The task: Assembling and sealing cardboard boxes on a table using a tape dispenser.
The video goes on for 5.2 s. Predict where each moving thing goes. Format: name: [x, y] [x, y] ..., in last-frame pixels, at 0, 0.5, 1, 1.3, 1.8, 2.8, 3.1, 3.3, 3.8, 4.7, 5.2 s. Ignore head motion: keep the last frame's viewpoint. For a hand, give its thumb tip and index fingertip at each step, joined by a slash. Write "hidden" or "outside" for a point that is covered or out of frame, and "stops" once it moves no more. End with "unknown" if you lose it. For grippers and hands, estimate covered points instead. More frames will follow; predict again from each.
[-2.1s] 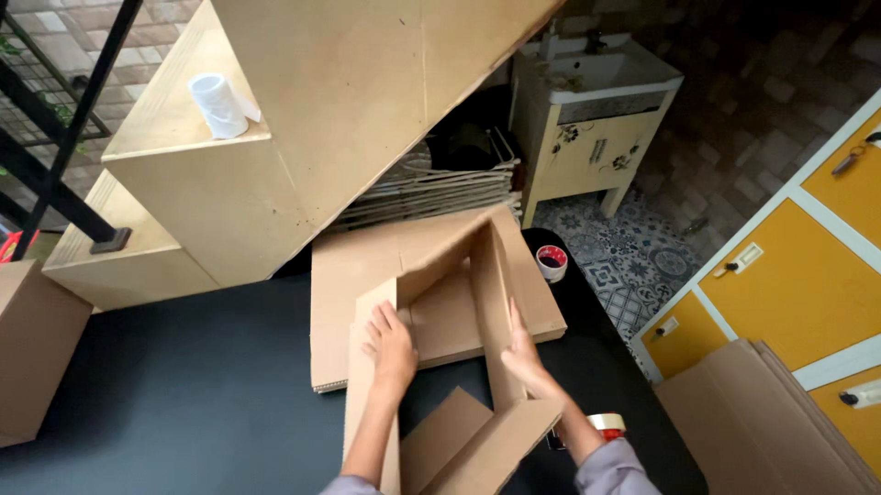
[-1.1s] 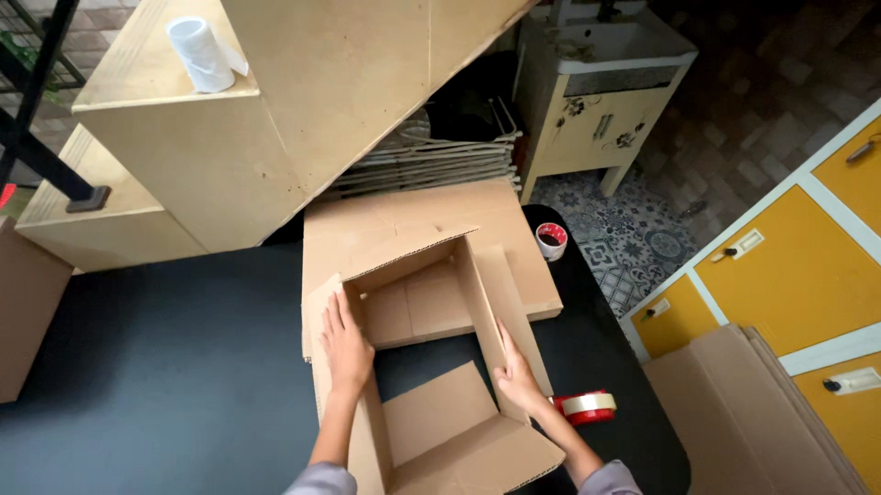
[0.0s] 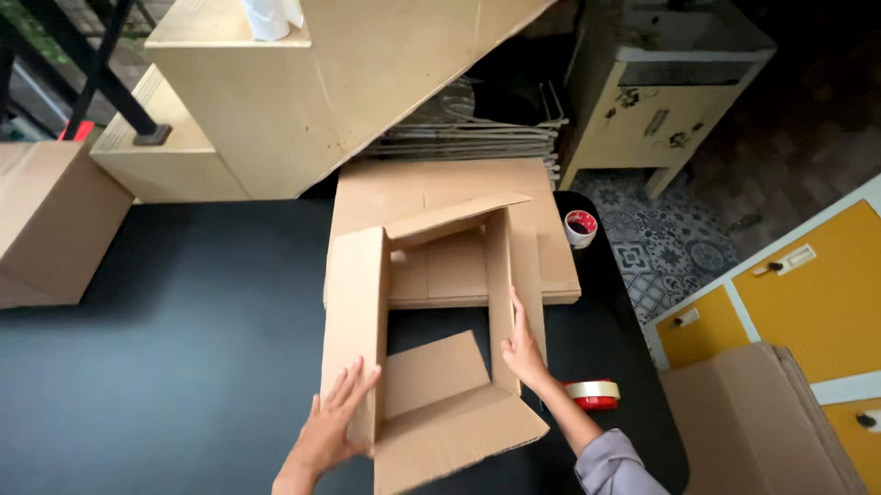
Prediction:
left hand: [362, 452]/[378, 376] [401, 420]/[379, 366] [379, 411]/[378, 420] [370, 412]/[370, 426] [386, 412]/[373, 413] [391, 261]/[388, 216] [398, 310]/[394, 275] [400, 314]/[390, 281] [400, 317]/[399, 284] [392, 318]/[394, 285] [329, 331]/[306, 323]
right hand: [507, 343]/[514, 293] [510, 364]/[501, 316] [501, 364]/[517, 320] [518, 377]/[513, 326] [487, 378]/[493, 342] [466, 373]/[456, 342] [469, 372]/[459, 342] [479, 371]/[483, 326] [501, 355]/[531, 321] [450, 348]/[474, 308] [445, 354]/[472, 311]

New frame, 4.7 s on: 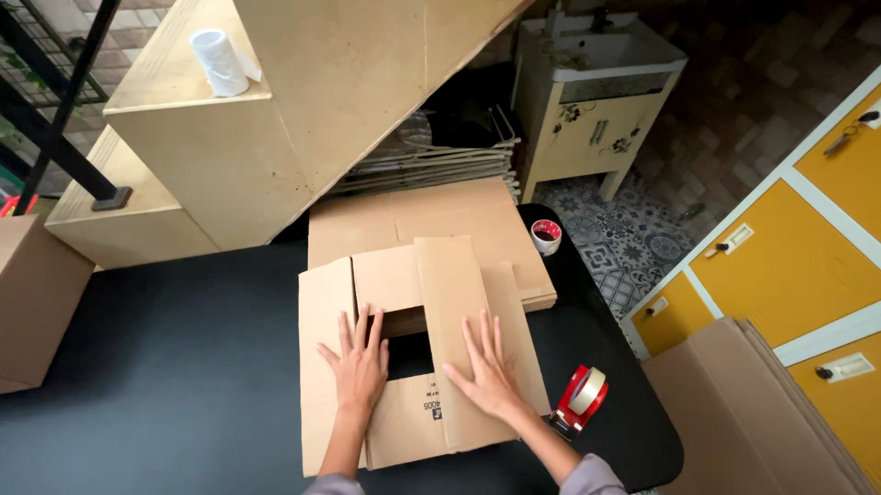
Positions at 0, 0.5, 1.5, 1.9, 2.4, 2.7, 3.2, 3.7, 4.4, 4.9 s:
brown cardboard box: [424, 353] [424, 353] [424, 353] [375, 382] [388, 401] [403, 417] [406, 426] [405, 434] [424, 417] [422, 415]
left hand: [383, 345]/[381, 313] [322, 369]/[296, 365] [416, 365]/[367, 350] [358, 377]/[311, 353] [381, 372]/[356, 337] [401, 387]/[379, 348] [397, 389]/[377, 384] [377, 441]/[375, 412] [367, 443]/[317, 410] [356, 437]/[316, 427]
right hand: [444, 364]/[461, 323] [441, 371]/[460, 326] [462, 360]/[501, 334] [417, 418]/[433, 421] [383, 469]/[373, 481] outside outside [450, 423]/[456, 384] [482, 406]/[492, 374] [483, 407]/[492, 383]

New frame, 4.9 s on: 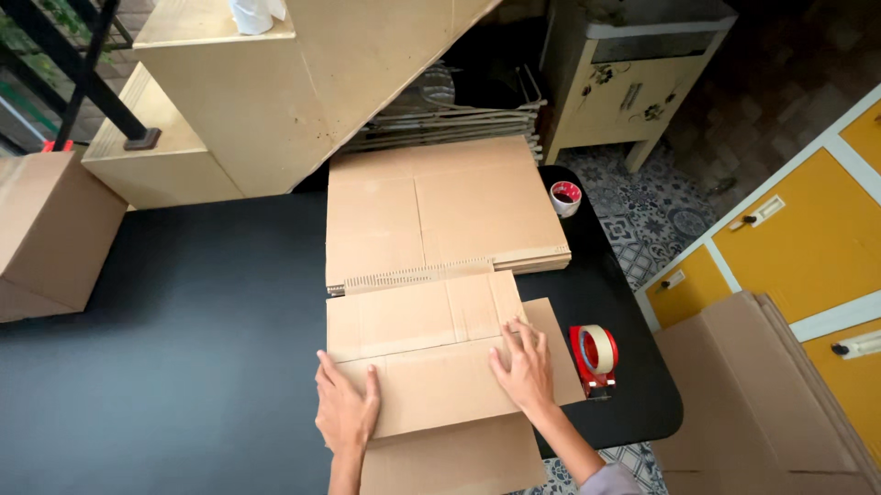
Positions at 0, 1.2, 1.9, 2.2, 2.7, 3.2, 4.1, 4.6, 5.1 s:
red tape dispenser: [593, 359] [593, 359] [579, 358] [581, 331] [539, 292] [478, 337] [432, 321] [429, 330] [430, 333]
left hand: [370, 372]/[333, 361] [477, 368]/[467, 333] [467, 368]/[456, 335] [465, 366]/[458, 334] [424, 372]/[426, 345] [407, 356]/[413, 359] [391, 347]/[391, 355] stops
right hand: [493, 354]/[502, 333] [489, 352]/[485, 324] [577, 347]/[587, 341] [584, 324]/[594, 324] [550, 307]/[558, 291] [506, 370]/[517, 346] [451, 315]/[448, 297] [452, 326]/[452, 309] [451, 331]/[452, 313]

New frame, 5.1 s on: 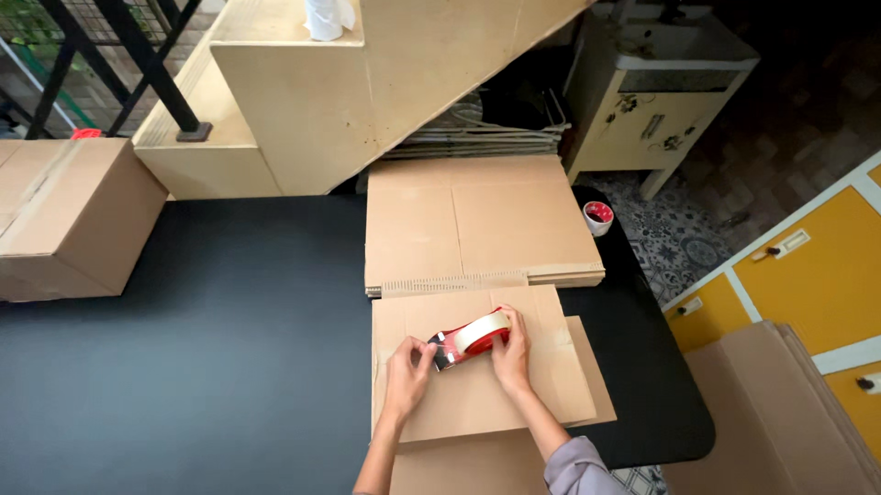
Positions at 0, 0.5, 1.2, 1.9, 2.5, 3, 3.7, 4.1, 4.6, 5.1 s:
red tape dispenser: [471, 338] [474, 338] [434, 323] [411, 341] [409, 344] [407, 344] [410, 346] [415, 346] [478, 334] [576, 323]
left hand: [433, 349]/[430, 358] [431, 350]/[425, 356] [367, 349]/[370, 358] [354, 363]/[355, 373] [358, 368]/[361, 378] [369, 368]/[341, 351] [417, 396]/[376, 358] [427, 380]/[368, 331] stops
right hand: [494, 337]/[496, 319] [494, 342]/[496, 320] [441, 323]/[470, 280] [427, 349]/[418, 322] [425, 350]/[416, 329] [424, 352]/[416, 332] [424, 352]/[419, 331] [433, 351]/[428, 331] [489, 344]/[488, 318] [586, 338]/[577, 303]

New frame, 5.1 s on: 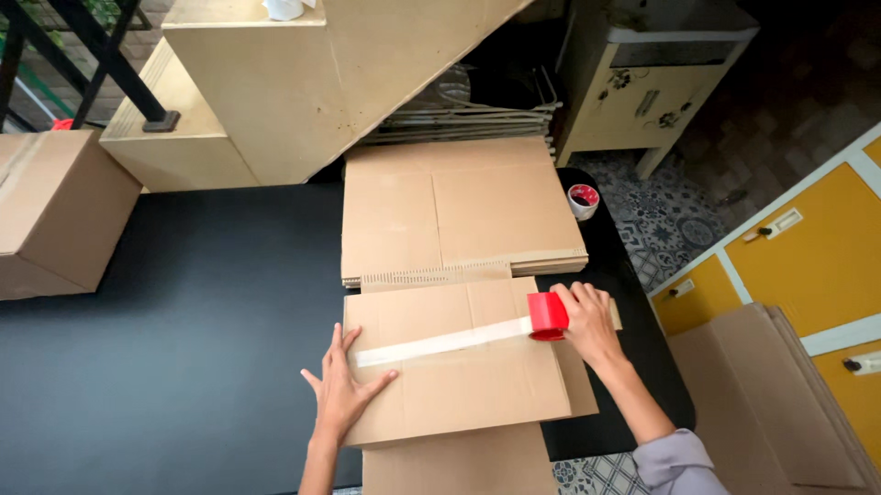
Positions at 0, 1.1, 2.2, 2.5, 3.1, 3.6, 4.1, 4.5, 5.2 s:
brown cardboard box: [452, 362] [455, 361] [453, 364] [451, 366] [448, 367] [445, 369] stops
red tape dispenser: [549, 316] [573, 326] [577, 337] [574, 337] [573, 337] [570, 341] [567, 350] stops
left hand: [393, 374]/[340, 328] [396, 372]/[349, 327] [387, 375]/[346, 348] [396, 378]/[373, 354] [527, 380]/[510, 345] [563, 381]/[543, 343] [559, 386]/[539, 345] [556, 387]/[540, 345] [563, 390]/[546, 347]
right hand: [563, 330]/[553, 295] [592, 340]/[580, 310] [585, 346]/[581, 319] [585, 345]/[583, 315] [584, 345]/[584, 310] [579, 346]/[583, 322] [566, 352]/[575, 348] [558, 349]/[567, 354] [567, 331]/[561, 341]

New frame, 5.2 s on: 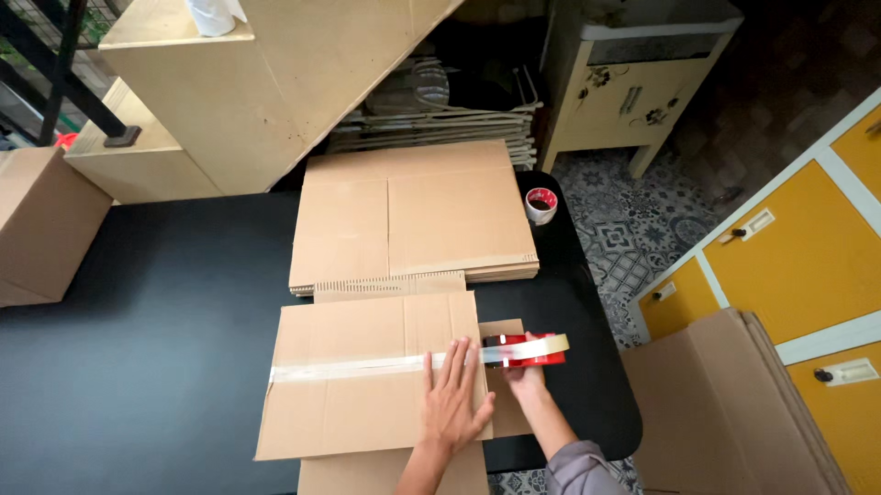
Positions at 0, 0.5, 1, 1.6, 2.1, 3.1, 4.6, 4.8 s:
red tape dispenser: [526, 351] [531, 355] [522, 353] [504, 355] [503, 349] [506, 353] stops
left hand: [495, 392]/[483, 349] [499, 384]/[489, 349] [503, 378]/[493, 344] [503, 376]/[491, 340] [506, 357]/[494, 336] [493, 356]/[489, 340] stops
right hand: [527, 332]/[523, 342] [526, 346]/[519, 351] [527, 373]/[518, 371] [512, 376]/[497, 338] [500, 369]/[500, 334] [496, 371]/[498, 338] stops

